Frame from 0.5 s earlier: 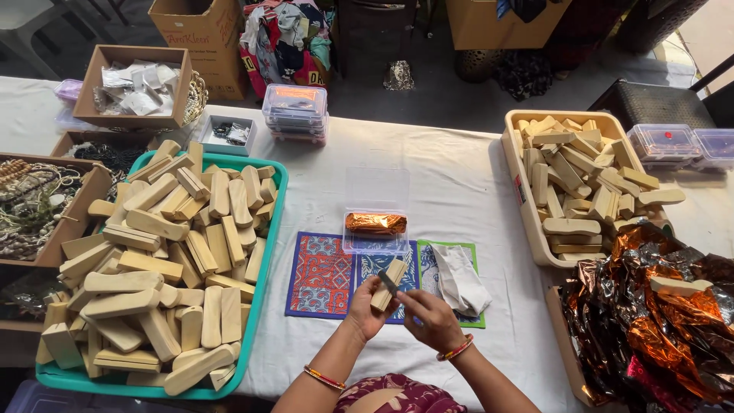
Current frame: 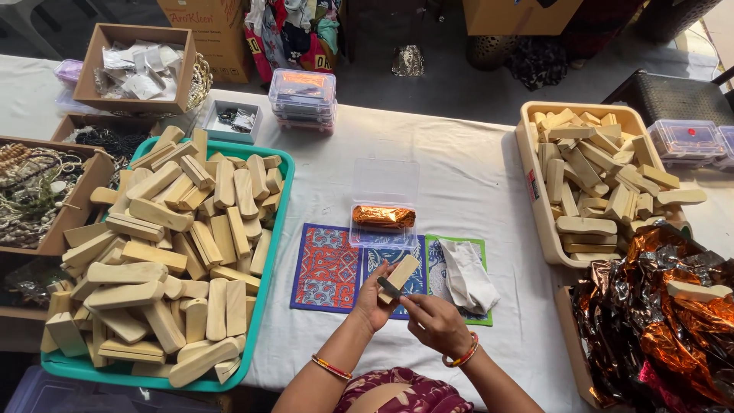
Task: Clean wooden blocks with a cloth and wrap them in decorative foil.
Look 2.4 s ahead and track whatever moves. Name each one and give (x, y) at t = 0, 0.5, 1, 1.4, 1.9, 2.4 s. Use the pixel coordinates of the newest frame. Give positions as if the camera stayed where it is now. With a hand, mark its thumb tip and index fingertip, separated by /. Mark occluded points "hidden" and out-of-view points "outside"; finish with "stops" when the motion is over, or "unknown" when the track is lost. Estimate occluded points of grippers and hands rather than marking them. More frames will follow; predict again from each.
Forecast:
small pale wooden block: (398, 279) (399, 286) (394, 283) (397, 286) (373, 289) (373, 289)
flat metal file: (395, 293) (405, 284) (420, 276) (419, 272) (418, 284) (416, 268)
left hand: (384, 264)/(394, 263) (388, 270)/(403, 273) (387, 277)/(399, 261) (388, 277)/(398, 267) (329, 261)/(318, 241) (204, 250)/(186, 244)
right hand: (418, 303)/(411, 285) (417, 306)/(411, 289) (424, 310)/(415, 294) (423, 302)/(415, 286) (430, 303)/(430, 288) (432, 282)/(422, 272)

